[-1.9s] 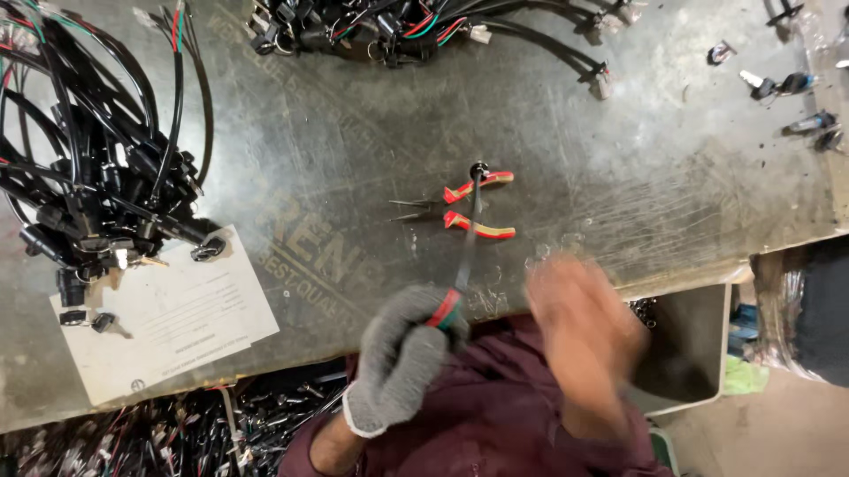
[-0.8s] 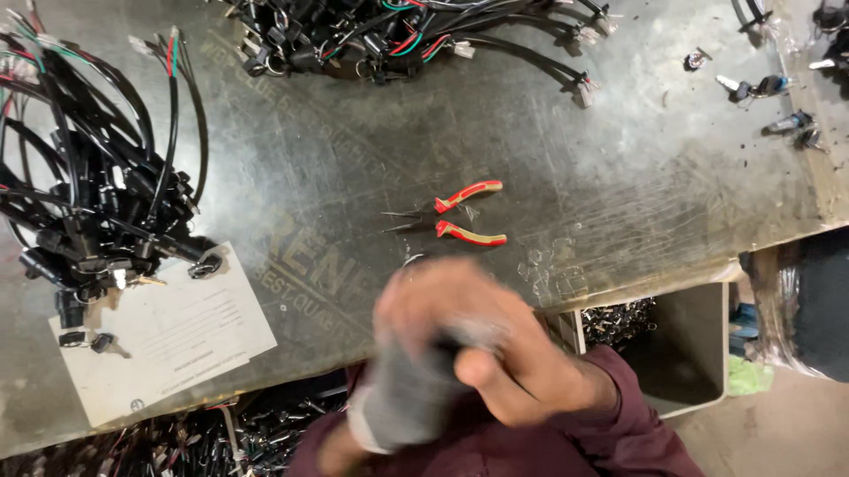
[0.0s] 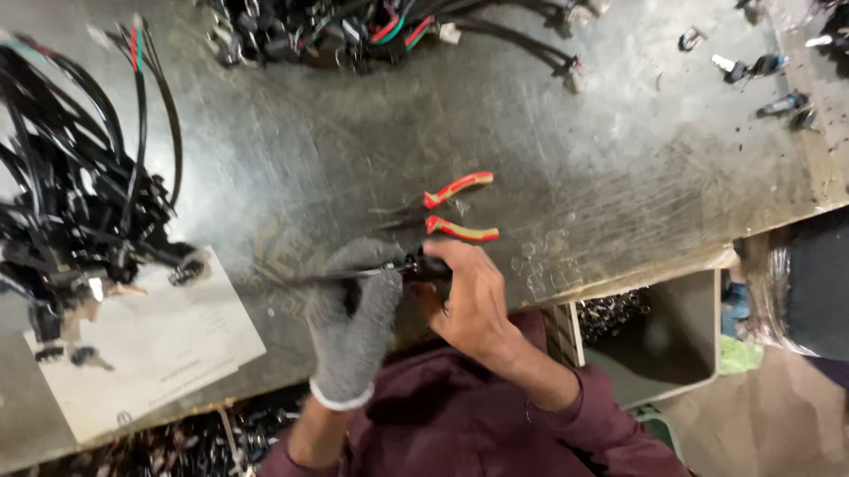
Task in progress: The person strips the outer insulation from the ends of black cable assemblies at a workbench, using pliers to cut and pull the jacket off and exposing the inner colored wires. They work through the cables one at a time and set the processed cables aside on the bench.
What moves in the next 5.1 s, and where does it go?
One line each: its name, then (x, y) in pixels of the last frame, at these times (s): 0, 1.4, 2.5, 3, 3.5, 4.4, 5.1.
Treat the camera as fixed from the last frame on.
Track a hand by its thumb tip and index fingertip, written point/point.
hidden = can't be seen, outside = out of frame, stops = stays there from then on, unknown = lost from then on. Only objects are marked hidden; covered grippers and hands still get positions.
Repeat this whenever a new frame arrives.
red and yellow needle-nose pliers: (435, 212) (435, 212) (435, 212) (435, 212) (487, 279) (438, 267) (449, 275)
black ignition switch cable: (352, 274) (320, 304) (304, 263) (323, 226) (434, 180) (430, 168) (481, 185)
left hand: (387, 273)/(378, 251) (408, 293)/(404, 278) (410, 292)/(420, 272) (349, 275)/(373, 255) (388, 298)/(401, 272) (405, 324)/(391, 257) (414, 307)/(378, 257)
right hand: (418, 283)/(430, 245) (424, 293)/(421, 278) (420, 294)/(425, 274) (433, 251)/(462, 180) (442, 297)/(450, 288) (435, 273)/(426, 248) (431, 282)/(448, 263)

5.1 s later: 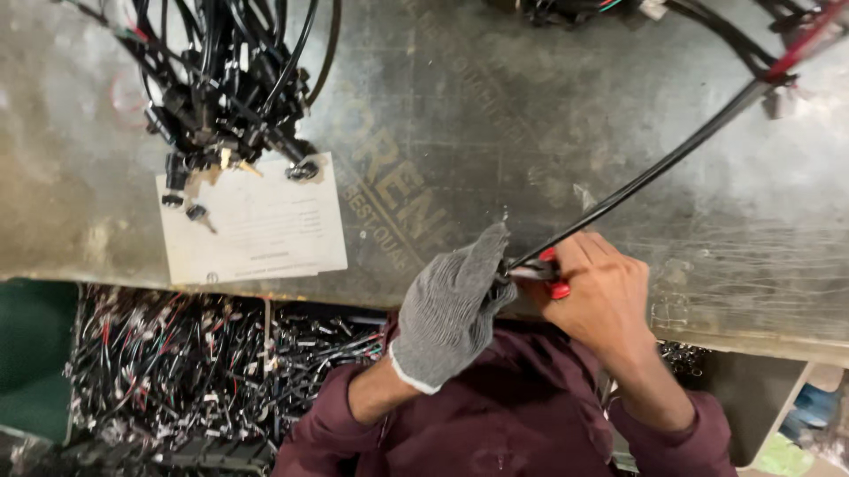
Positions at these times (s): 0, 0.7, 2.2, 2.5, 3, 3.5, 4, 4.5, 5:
red and yellow needle-nose pliers: (548, 272) (530, 268) (539, 206) stops
black ignition switch cable: (624, 192) (638, 181) (307, 59) stops
black ignition switch cable: hidden hidden hidden hidden hidden hidden (542, 190) (556, 281) (507, 252)
left hand: (508, 291)/(497, 229) (500, 294)/(499, 230) (315, 373)/(303, 381) (343, 411)/(333, 411) (359, 398)/(354, 394) (336, 338)/(334, 313) (528, 268)/(549, 250) (521, 256)/(525, 230) (464, 228)/(490, 216)
right hand: (524, 272)/(552, 260) (518, 264)/(536, 241) (679, 79)/(728, 33) outside outside outside (594, 216)/(568, 205) (602, 291)/(553, 297) (507, 272)/(510, 261)

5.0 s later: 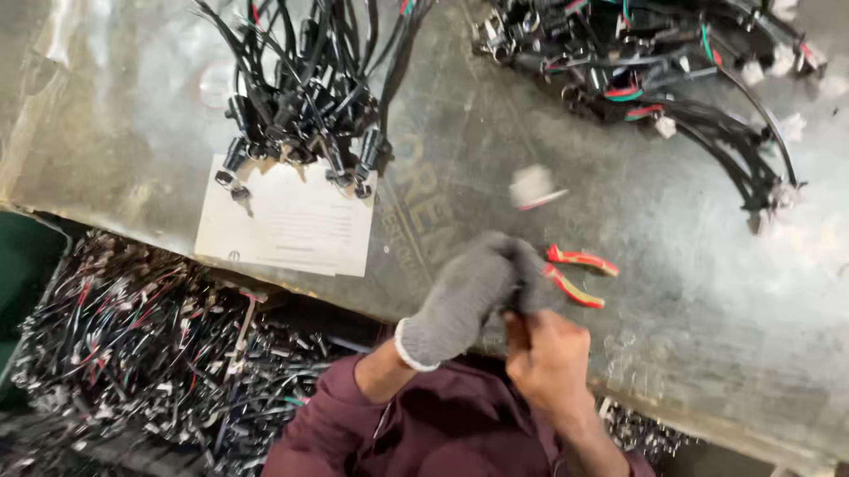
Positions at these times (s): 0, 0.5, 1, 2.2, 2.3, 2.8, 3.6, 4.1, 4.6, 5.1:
red and yellow needle-nose pliers: (557, 265) (557, 265) (557, 265) (557, 265) (557, 265) (557, 265) (557, 265) (557, 265) (550, 278) (550, 311)
black ignition switch cable: (521, 298) (691, 412) (596, 252) (471, 242) (486, 227) (510, 212) (472, 247) (500, 224) (529, 187) (611, 286)
left hand: (497, 264)/(519, 260) (625, 435)/(630, 413) (548, 308)/(570, 314) (524, 314)/(519, 249) (517, 317)/(516, 257) (518, 337)/(517, 282) (525, 352)/(538, 331) (516, 322)/(535, 311) (491, 286)/(504, 272) (487, 327)/(485, 289)
right hand: (512, 319)/(517, 310) (761, 392)/(742, 401) (602, 322)/(613, 305) (531, 332)/(544, 302) (536, 326)/(550, 297) (538, 312)/(544, 280) (522, 346)/(501, 314) (511, 333)/(515, 308) (528, 289)/(566, 262) (526, 307)/(544, 296)

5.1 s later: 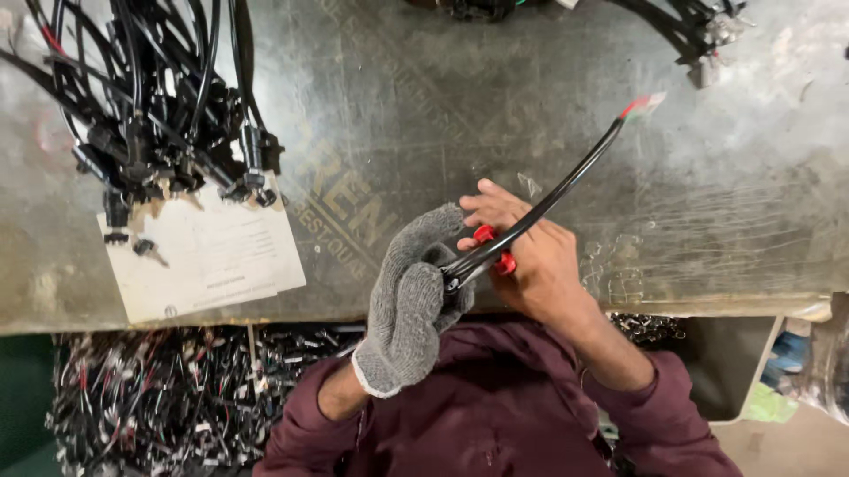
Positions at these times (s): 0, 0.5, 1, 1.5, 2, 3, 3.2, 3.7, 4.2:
red and yellow needle-nose pliers: (492, 250) (492, 254) (494, 267) (495, 275) (510, 279) (523, 181) stops
black ignition switch cable: (547, 201) (499, 180) (501, 165) (532, 160) (555, 261) (238, 85) stops
black ignition switch cable: hidden hidden hidden hidden hidden hidden hidden (507, 190) (378, 338)
left hand: (436, 289)/(421, 250) (461, 304)/(436, 231) (451, 297)/(440, 233) (455, 285)/(449, 222) (480, 341)/(496, 262) (414, 194)/(389, 134) (421, 186)/(403, 132) (446, 273)/(457, 260) (418, 268)/(441, 251)
right hand: (473, 252)/(485, 235) (480, 259)/(487, 237) (480, 270)/(487, 245) (481, 289)/(496, 255) (451, 276)/(487, 264) outside outside (509, 214)/(514, 190) (442, 368)/(428, 343)

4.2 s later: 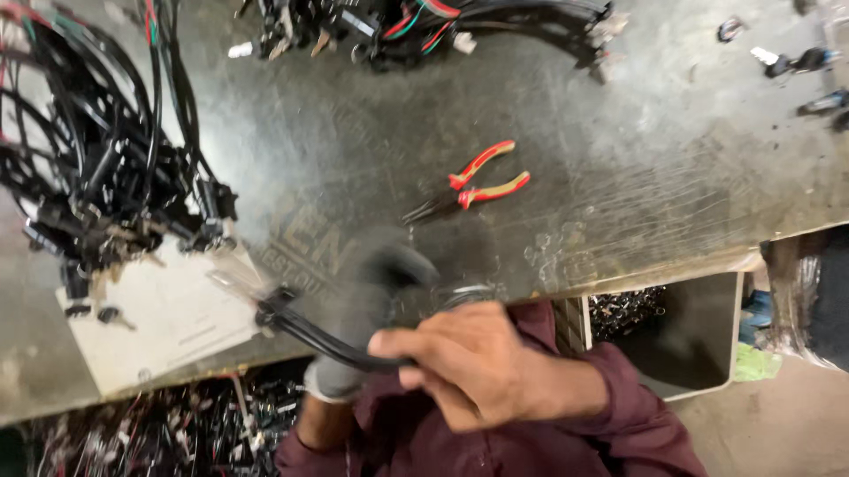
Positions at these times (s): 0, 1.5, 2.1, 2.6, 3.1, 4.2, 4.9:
red and yellow needle-nose pliers: (467, 189) (467, 189) (467, 189) (467, 189) (467, 189) (446, 265) (458, 274)
black ignition switch cable: (352, 355) (345, 275) (337, 223) (325, 264) (328, 198) (457, 195) (459, 178)
left hand: (382, 283)/(402, 264) (403, 278)/(392, 249) (424, 286)/(378, 234) (432, 306)/(431, 277) (417, 285)/(423, 255) (407, 317)/(395, 269) (424, 303)/(394, 255)
right hand: (415, 371)/(396, 349) (430, 297)/(432, 248) (441, 272)/(431, 252) (424, 299)/(430, 291) (434, 273)/(445, 252) (450, 262)/(454, 248) (461, 282)/(465, 262)

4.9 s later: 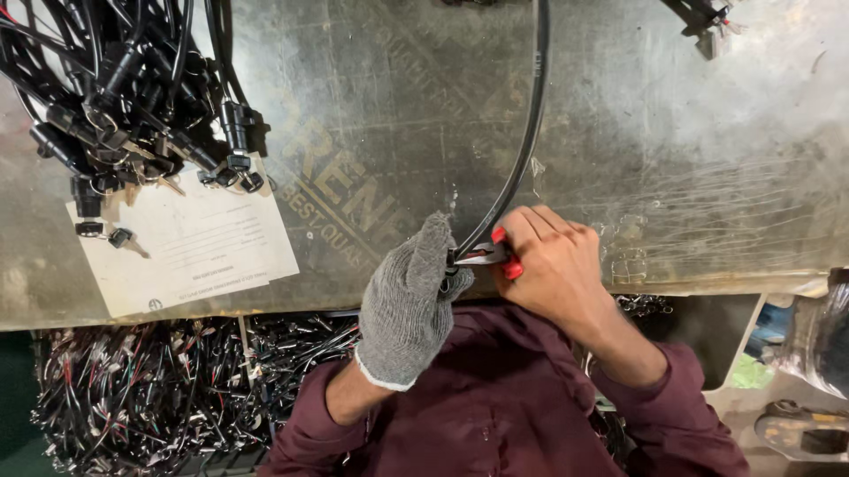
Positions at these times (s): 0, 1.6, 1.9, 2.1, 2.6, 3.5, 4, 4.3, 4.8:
red and yellow needle-nose pliers: (504, 253) (516, 172) stops
black ignition switch cable: (529, 146) (206, 53) stops
black ignition switch cable: hidden hidden hidden (506, 97) (431, 294) (621, 361) (442, 162) (347, 250) (322, 246)
left hand: (460, 278)/(440, 223) (325, 163)/(250, 96) (429, 193)/(394, 123) (458, 240)/(447, 194) (432, 247)/(442, 222) (569, 388)/(575, 380) (444, 256)/(462, 221) (451, 240)/(436, 210) (465, 263)/(431, 212)

